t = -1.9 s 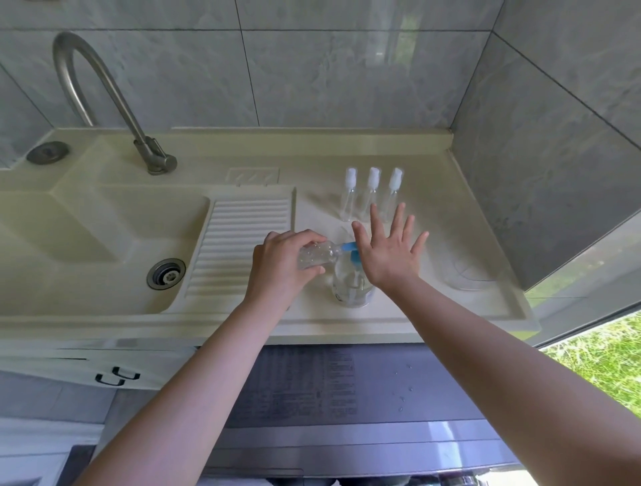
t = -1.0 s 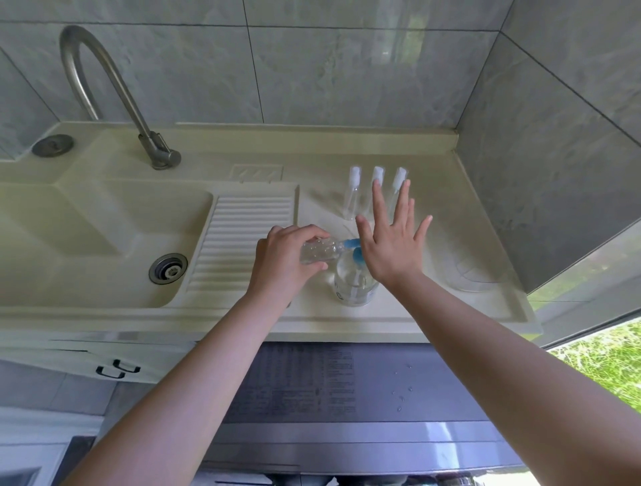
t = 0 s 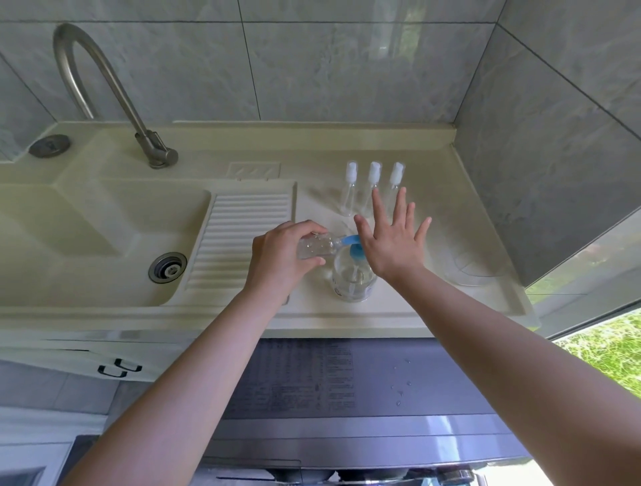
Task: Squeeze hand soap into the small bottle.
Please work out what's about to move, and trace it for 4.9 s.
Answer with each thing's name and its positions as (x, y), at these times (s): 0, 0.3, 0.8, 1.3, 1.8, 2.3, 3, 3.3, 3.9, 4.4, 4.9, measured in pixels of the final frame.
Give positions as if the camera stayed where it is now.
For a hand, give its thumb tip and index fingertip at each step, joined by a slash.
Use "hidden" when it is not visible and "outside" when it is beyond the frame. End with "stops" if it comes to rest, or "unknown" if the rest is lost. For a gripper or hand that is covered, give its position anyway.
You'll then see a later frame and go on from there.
right hand: (361, 216)/(377, 189) (362, 218)/(371, 192) (357, 210)/(371, 179) (368, 215)/(370, 191) (361, 212)/(374, 185) (357, 209)/(371, 178) (359, 209)/(374, 180) (360, 212)/(373, 188) (360, 215)/(368, 198) (362, 214)/(370, 195) (352, 205)/(359, 191)

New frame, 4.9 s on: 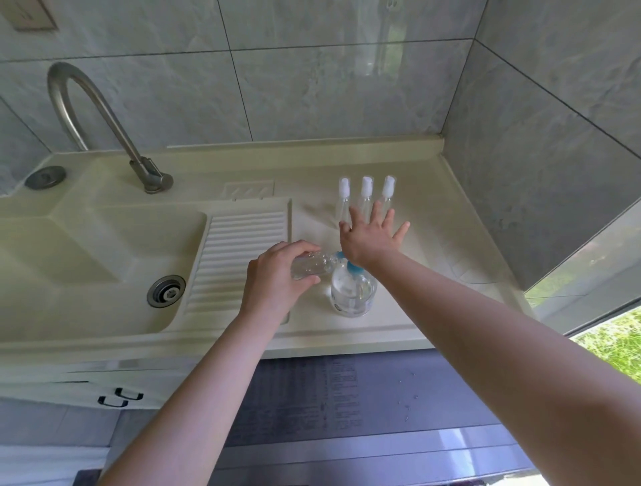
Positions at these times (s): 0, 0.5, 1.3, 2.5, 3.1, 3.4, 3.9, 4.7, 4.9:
right hand: (346, 220)/(353, 205) (349, 222)/(355, 205) (348, 216)/(360, 198) (348, 208)/(362, 184) (351, 213)/(363, 185) (351, 215)/(362, 185) (347, 211)/(367, 179) (344, 211)/(365, 182) (346, 215)/(361, 187)

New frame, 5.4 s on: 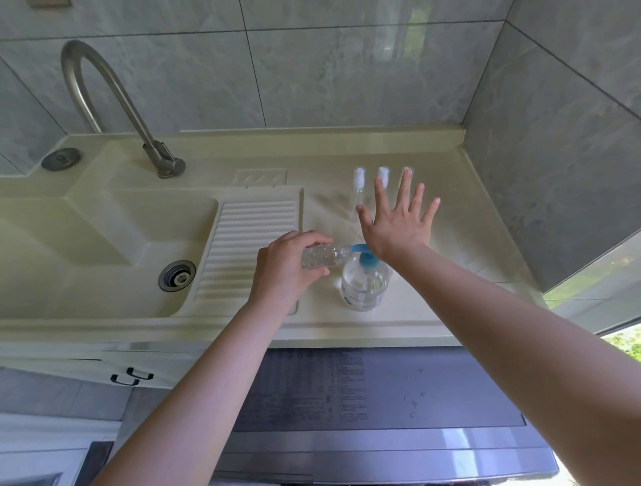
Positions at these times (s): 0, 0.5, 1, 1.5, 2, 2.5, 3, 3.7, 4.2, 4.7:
right hand: (362, 203)/(381, 174) (361, 202)/(371, 176) (365, 208)/(371, 183) (365, 205)/(374, 177) (366, 205)/(372, 185) (368, 210)/(371, 198) (368, 212)/(374, 199) (369, 211)/(374, 204) (362, 206)/(380, 186) (358, 206)/(376, 172)

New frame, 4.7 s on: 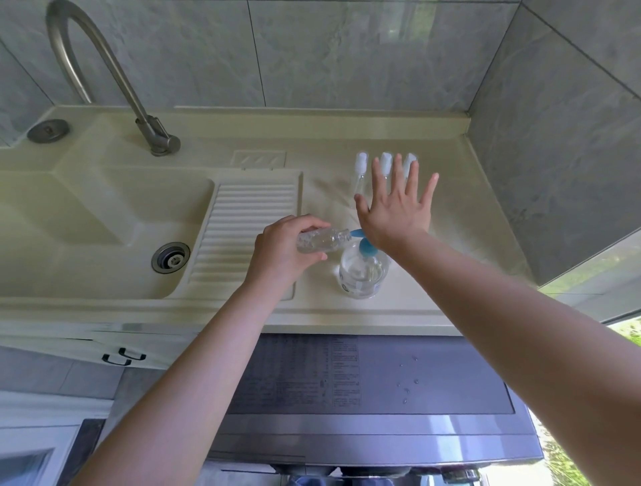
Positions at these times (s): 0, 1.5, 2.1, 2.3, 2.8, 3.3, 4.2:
right hand: (360, 192)/(380, 156) (370, 191)/(387, 158) (371, 195)/(381, 163) (368, 192)/(383, 156) (381, 201)/(374, 160) stops

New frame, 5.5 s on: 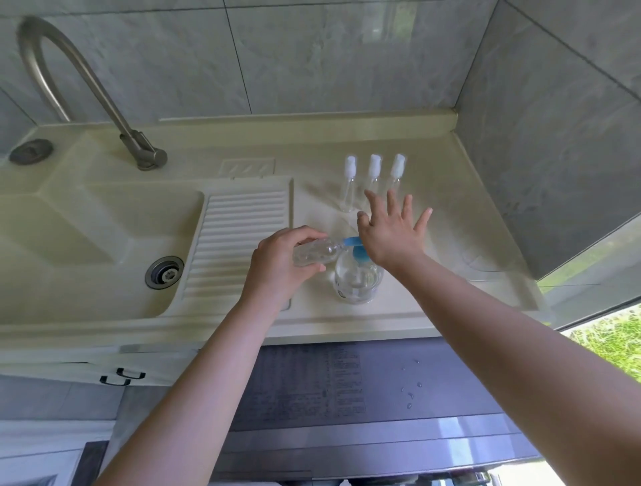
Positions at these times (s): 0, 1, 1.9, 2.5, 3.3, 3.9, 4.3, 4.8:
right hand: (365, 212)/(370, 189) (366, 227)/(382, 210) (364, 235)/(371, 214) (365, 226)/(381, 200) (367, 228)/(378, 203) (366, 236)/(369, 212) (367, 236)/(373, 208) (365, 232)/(377, 204)

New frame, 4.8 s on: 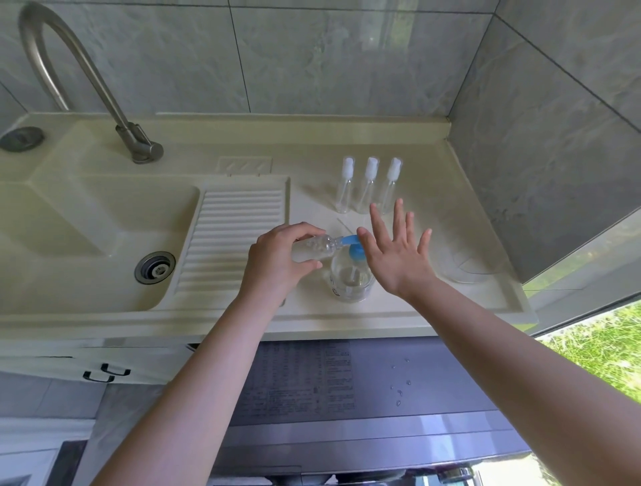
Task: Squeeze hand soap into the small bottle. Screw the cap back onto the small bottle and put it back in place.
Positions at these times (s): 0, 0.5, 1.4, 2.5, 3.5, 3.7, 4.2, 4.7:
small clear plastic bottle: (311, 248) (309, 253) (306, 275) (318, 260) (320, 256) (330, 258) (343, 254) (359, 248)
white spray cap with dip tube: (346, 226) (346, 226) (372, 248) (473, 171) (496, 175) (462, 187) (393, 206) (418, 198)
left hand: (321, 265)/(324, 233) (320, 269)/(320, 237) (319, 286)/(308, 262) (341, 272)/(316, 244) (354, 264)/(329, 230) (361, 269)/(343, 233) (377, 262)/(362, 217) (391, 261)/(373, 213)
right hand: (362, 230)/(374, 203) (372, 223)/(378, 204) (374, 253)/(377, 246) (471, 168)/(464, 164) (505, 150)/(474, 182) (436, 181)/(429, 187) (405, 221)/(381, 178) (382, 161)/(414, 200)

